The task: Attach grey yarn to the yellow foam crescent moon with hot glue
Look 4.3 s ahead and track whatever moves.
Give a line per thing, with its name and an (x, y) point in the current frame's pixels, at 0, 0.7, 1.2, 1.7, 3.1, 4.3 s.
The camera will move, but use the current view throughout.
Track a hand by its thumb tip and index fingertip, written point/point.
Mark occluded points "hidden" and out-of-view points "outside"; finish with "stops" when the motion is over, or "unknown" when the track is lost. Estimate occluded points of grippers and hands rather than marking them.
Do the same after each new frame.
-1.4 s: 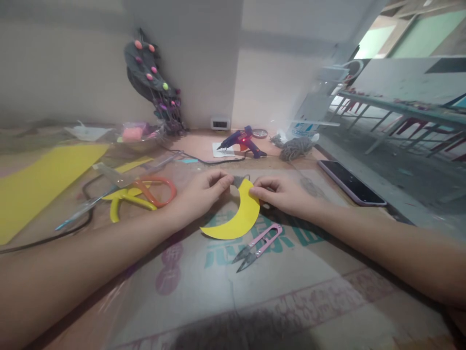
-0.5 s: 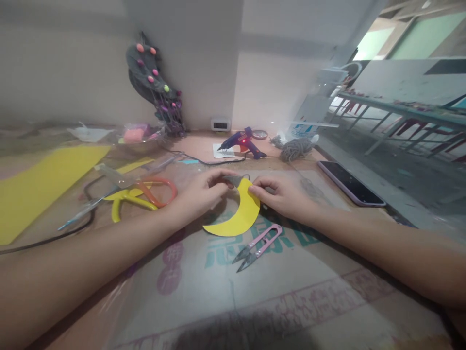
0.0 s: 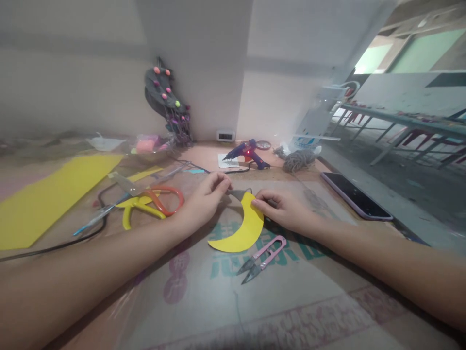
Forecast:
pink thread snips: (262, 259) (262, 259) (262, 259) hidden (260, 201) (260, 202)
left hand: (230, 180)/(230, 188) (241, 185)/(237, 195) (233, 180)/(229, 195) (233, 182)/(231, 196) (239, 190)/(236, 206) (240, 192)/(235, 207)
right hand: (251, 202)/(256, 212) (254, 197)/(261, 210) (266, 231)/(270, 227) unknown

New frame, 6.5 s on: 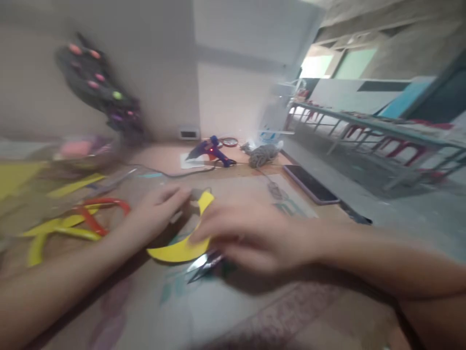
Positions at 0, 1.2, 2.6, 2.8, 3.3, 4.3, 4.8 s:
yellow foam crescent moon with grey yarn: (191, 246) (206, 256) (203, 240) (203, 240) (199, 243) (195, 244) (199, 240)
left hand: (191, 191)/(186, 208) (198, 201)/(196, 218) (196, 195)/(198, 201) (194, 193)/(196, 202) (197, 197)/(198, 199) (198, 199)/(198, 202) (196, 194)/(192, 208)

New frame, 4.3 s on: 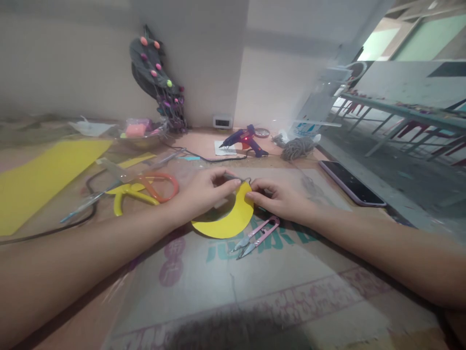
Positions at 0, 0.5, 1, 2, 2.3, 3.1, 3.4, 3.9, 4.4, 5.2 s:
yellow foam crescent moon with grey yarn: (236, 222) (240, 219) (240, 223) (240, 236) (240, 236) (243, 233) (244, 230) (242, 232) (242, 232) (240, 210)
pink thread snips: (256, 237) (256, 237) (253, 251) (261, 190) (261, 191) (262, 187) (264, 190) (261, 193) (260, 194) (269, 192)
left hand: (242, 183)/(238, 186) (240, 177)/(234, 190) (242, 183)/(234, 195) (245, 195)/(240, 204) (245, 194)/(240, 204) (244, 190)/(240, 201) (242, 186)/(236, 201) (243, 188)/(235, 202) (243, 187)/(236, 203) (231, 169)/(227, 183)
right hand: (247, 195)/(250, 203) (249, 189)/(256, 201) (263, 252)/(256, 252) (261, 192)/(256, 187) (260, 193)/(256, 189) (263, 190)/(257, 186) (259, 195)/(255, 185) (254, 197)/(253, 190) (253, 197)/(254, 192) (265, 200)/(259, 189)

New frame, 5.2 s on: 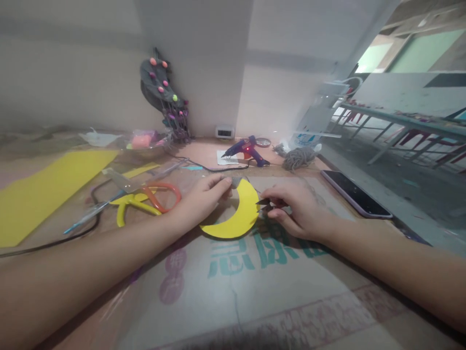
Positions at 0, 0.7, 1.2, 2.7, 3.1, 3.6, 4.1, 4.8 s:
yellow foam crescent moon with grey yarn: (242, 222) (243, 241) (244, 247) (246, 225) (246, 236) (248, 242) (248, 239) (259, 283)
pink thread snips: (272, 204) (267, 200) (264, 200) (274, 201) (274, 200) (263, 198) (269, 192) hidden
left hand: (233, 180)/(229, 194) (241, 197)/(235, 212) (243, 202)/(238, 216) (240, 186)/(239, 189) (242, 189)/(238, 202) (246, 194)/(240, 210) (243, 191)/(238, 204) (267, 210)/(272, 227)
right hand: (267, 213)/(261, 201) (262, 203)/(258, 197) (257, 204)/(257, 199) (260, 203)/(262, 207) (267, 204)/(261, 199) (258, 201)/(257, 196) (266, 196)/(262, 191) (253, 282)/(243, 274)

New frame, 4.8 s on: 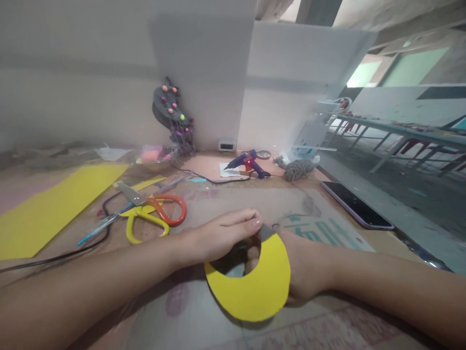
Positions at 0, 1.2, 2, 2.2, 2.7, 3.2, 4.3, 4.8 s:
yellow foam crescent moon with grey yarn: (262, 294) (257, 289) (260, 210) (268, 210) (262, 202) (263, 197) (264, 182) (269, 196)
left hand: (268, 221)/(274, 238) (258, 217)/(254, 235) (233, 192)/(230, 187) (240, 201)/(239, 218) (247, 214)/(238, 229) (246, 203)/(236, 220) (234, 188)/(234, 195) (240, 196)/(236, 204)
right hand: (257, 293)/(247, 286) (255, 283)/(254, 271) (267, 204)/(269, 206) (275, 216)/(275, 220) (272, 217)/(263, 217) (270, 210)/(260, 207) (283, 185)/(282, 192) (257, 172)/(257, 164)

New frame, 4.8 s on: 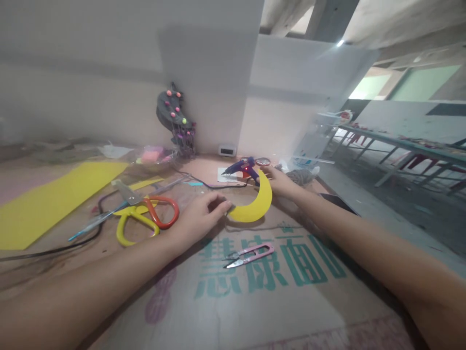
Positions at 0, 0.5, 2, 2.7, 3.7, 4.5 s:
yellow foam crescent moon with grey yarn: (261, 205) (255, 209) (247, 207) stops
dark blue hot glue gun: (244, 167) (246, 162) (271, 222) stops
left hand: (231, 203)/(228, 210) (229, 201)/(222, 212) (227, 201)/(216, 212) stops
right hand: (253, 179)/(254, 170) (242, 172)/(246, 174) (257, 232)/(262, 228) (254, 233)/(260, 230) stops

